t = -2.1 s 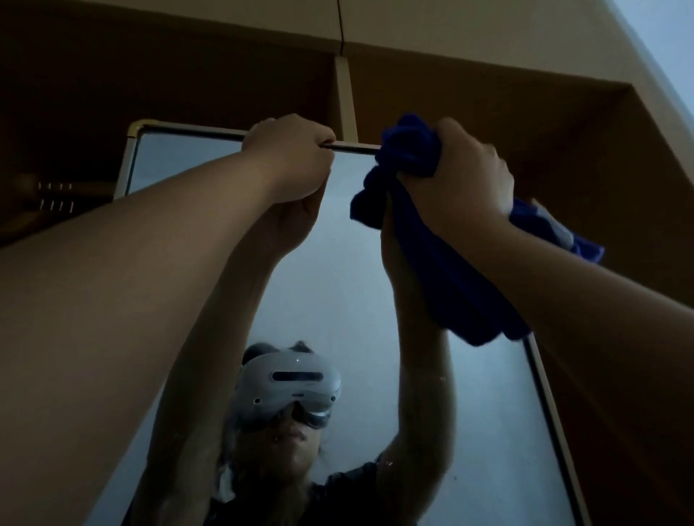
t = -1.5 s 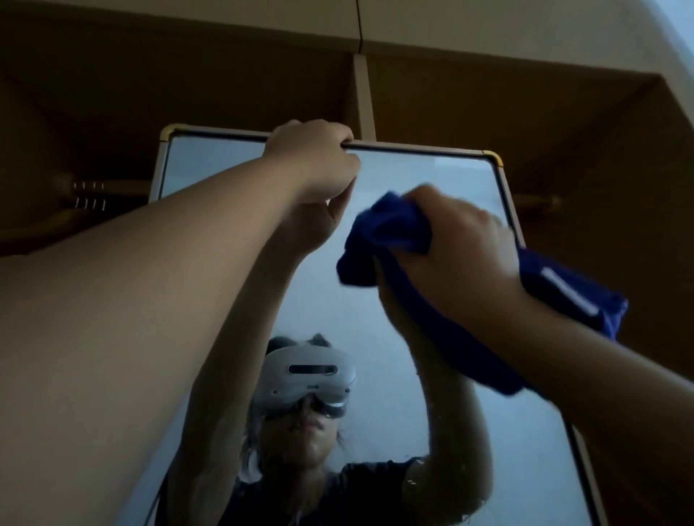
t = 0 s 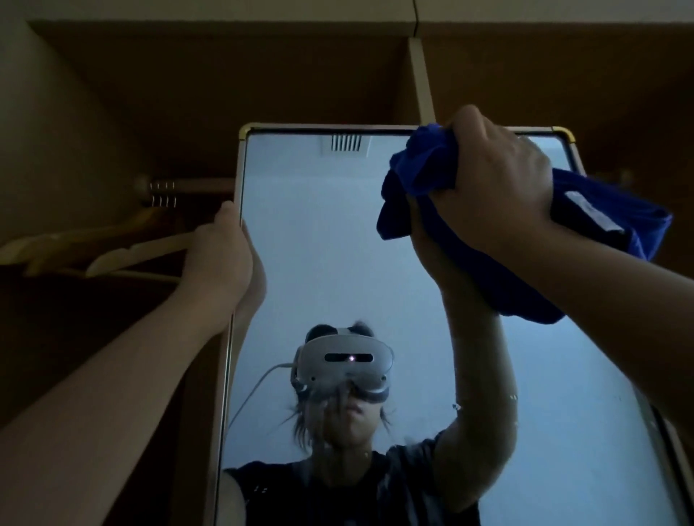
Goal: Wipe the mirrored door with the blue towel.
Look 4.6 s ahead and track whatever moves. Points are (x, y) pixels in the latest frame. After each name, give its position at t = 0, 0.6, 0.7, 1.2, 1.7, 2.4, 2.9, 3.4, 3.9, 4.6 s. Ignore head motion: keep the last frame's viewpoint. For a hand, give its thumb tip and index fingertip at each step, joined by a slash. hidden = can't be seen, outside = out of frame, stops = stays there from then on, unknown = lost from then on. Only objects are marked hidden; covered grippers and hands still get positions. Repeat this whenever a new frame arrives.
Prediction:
blue towel: (493, 228) (438, 230) (435, 221) (424, 268) (393, 265) (367, 242) (371, 259) (379, 344) (367, 290) (384, 316)
left hand: (232, 196)/(246, 227) (226, 206)/(249, 226) (236, 214)/(265, 230) (240, 218)/(271, 233) (235, 215)/(265, 230) (240, 224)/(272, 228) (235, 230)/(275, 245) (224, 264)/(262, 292) (232, 293)/(260, 309) (222, 328)/(268, 353)
right hand: (422, 162)/(442, 130) (373, 162)/(386, 135) (366, 148)/(382, 118) (350, 211)/(357, 189) (294, 251)/(302, 217) (266, 210)/(273, 176) (270, 216)/(279, 185) (273, 347)/(274, 309) (273, 262)/(282, 230) (289, 275)/(298, 249)

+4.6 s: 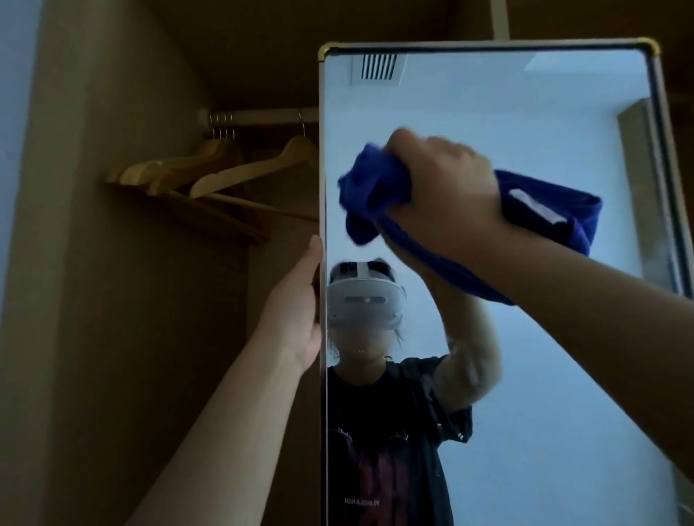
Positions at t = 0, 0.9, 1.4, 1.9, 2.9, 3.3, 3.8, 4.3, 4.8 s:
blue towel: (461, 222) (447, 232) (473, 358) (449, 280) (445, 326) (430, 238) (455, 348) (442, 227) (421, 159)
left hand: (322, 234)/(366, 250) (321, 248)/(361, 261) (318, 250)/(358, 265) (321, 277)/(341, 281) (325, 271)/(352, 283) (331, 269)/(356, 274) (330, 271)/(358, 286) (325, 264)/(349, 272) (320, 264)/(344, 269)
right hand: (378, 189)/(389, 165) (348, 220)/(349, 187) (368, 366)/(349, 353) (349, 287)/(342, 251) (338, 335)/(335, 308) (331, 213)/(328, 181) (354, 351)/(344, 327) (378, 138)/(391, 115) (340, 94)/(342, 61)

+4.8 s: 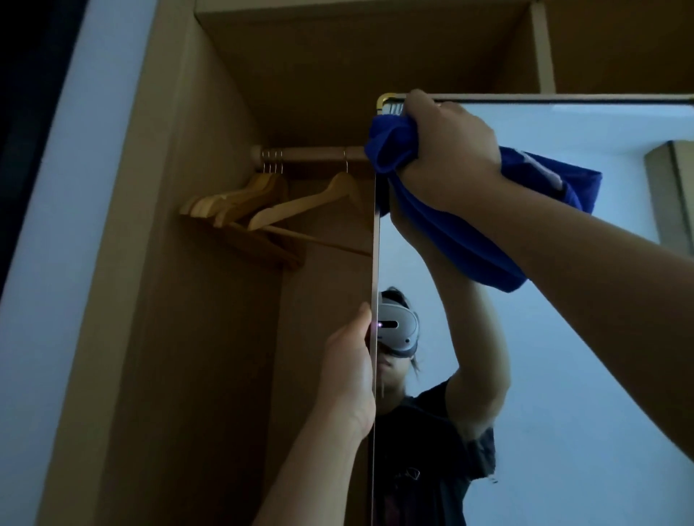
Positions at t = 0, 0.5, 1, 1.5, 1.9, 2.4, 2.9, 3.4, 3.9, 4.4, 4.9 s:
blue towel: (472, 206) (502, 301) (518, 425) (523, 440) (525, 384) (511, 389) (512, 436) (513, 455) (514, 467) (511, 476) (585, 499)
left hand: (369, 300)/(388, 304) (374, 311)/(403, 324) (375, 310)/(412, 329) (374, 316)/(411, 342) (369, 329)/(393, 347) (367, 334)/(392, 347) (367, 329)/(398, 347) (371, 326)/(405, 353) (371, 320)/(399, 344) (375, 332)/(420, 358) (365, 349)/(388, 385)
right hand: (397, 146)/(401, 118) (396, 308)/(404, 271) (408, 404)/(399, 386) (407, 423)/(398, 407) (414, 369)/(391, 350) (400, 377)/(389, 351) (391, 407)/(382, 383) (388, 423)/(382, 402) (407, 437)/(394, 418) (439, 419)/(442, 392) (529, 412)/(564, 400)

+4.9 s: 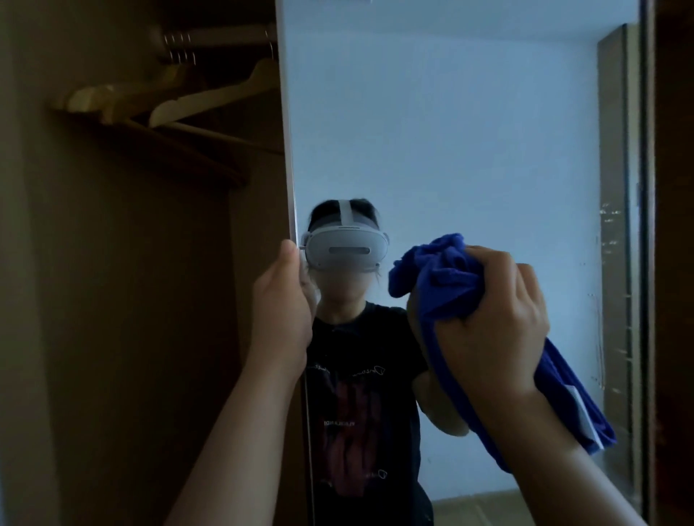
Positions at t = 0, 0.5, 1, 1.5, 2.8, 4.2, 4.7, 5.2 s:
blue towel: (477, 336) (405, 338) (404, 296) (521, 317) (559, 324) (606, 310) (585, 314) (617, 332)
left hand: (288, 238)/(312, 269) (292, 243)/(317, 275) (292, 238)/(312, 248) (285, 248)/(313, 253) (363, 296)/(318, 264) (628, 359)/(611, 309) unknown
right hand: (440, 277)/(467, 259) (354, 299)/(368, 268) (376, 260)/(380, 232) (511, 258)/(529, 237) (517, 272)/(532, 246) (602, 290)/(650, 269) (598, 270)/(644, 260) outside/(671, 232)

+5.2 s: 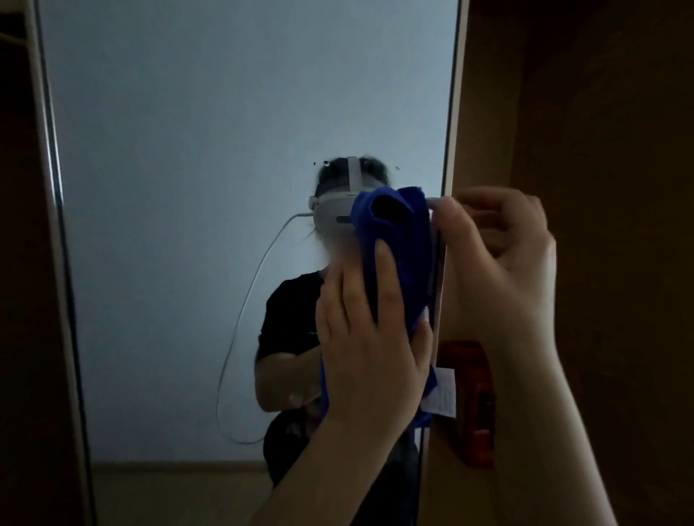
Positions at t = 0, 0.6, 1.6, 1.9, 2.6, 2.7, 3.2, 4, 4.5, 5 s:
blue towel: (385, 298) (393, 221) (391, 227) (389, 297) (321, 305) (279, 276) (351, 214) (345, 202) (394, 97) (314, 160)
left hand: (427, 304)/(376, 242) (437, 214)/(429, 169) (428, 212)/(418, 164) (424, 295)/(430, 246) (337, 297)/(343, 249) (297, 257)/(285, 209) (383, 202)/(376, 148) (367, 147)/(342, 98) (440, 50)/outside (334, 117)/(333, 53)
right hand: (429, 200)/(442, 194) (435, 233)/(421, 239) (440, 235)/(414, 245) (443, 258)/(439, 264) (439, 237)/(424, 259) (440, 237)/(421, 255) (437, 236)/(423, 257) (457, 108)/(441, 118) (458, 55)/(438, 71) (455, 60)/(444, 82)

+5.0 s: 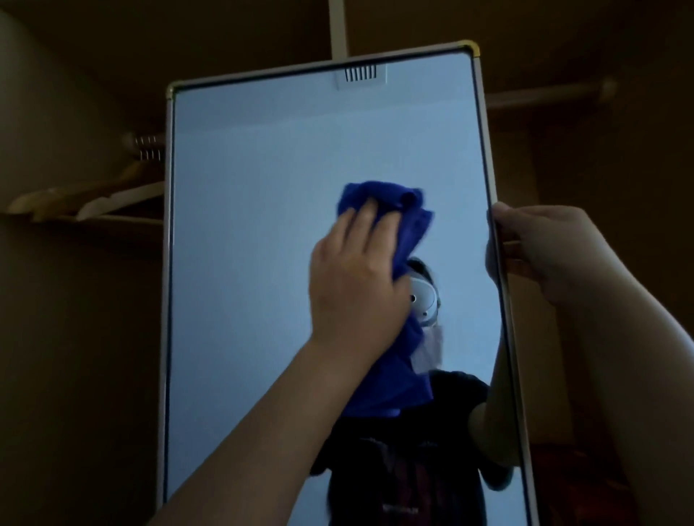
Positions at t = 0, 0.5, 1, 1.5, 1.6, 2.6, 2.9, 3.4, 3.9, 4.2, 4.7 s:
blue towel: (380, 298) (381, 422) (402, 376) (451, 466) (453, 472) outside outside outside outside outside outside
left hand: (395, 264)/(387, 213) (414, 412)/(404, 345) (427, 348)/(413, 291) (500, 476)/(502, 401) (504, 482)/(504, 406) (502, 516)/(508, 452) outside outside/(530, 500) outside/(523, 516) outside/(536, 525) outside
right hand: (487, 202)/(481, 219) (486, 201)/(482, 221) (489, 202)/(483, 226) (495, 247)/(485, 263) (505, 285)/(489, 292) (514, 385)/(504, 370) (516, 407)/(503, 388) (521, 407)/(507, 399) (517, 408)/(507, 399) stops

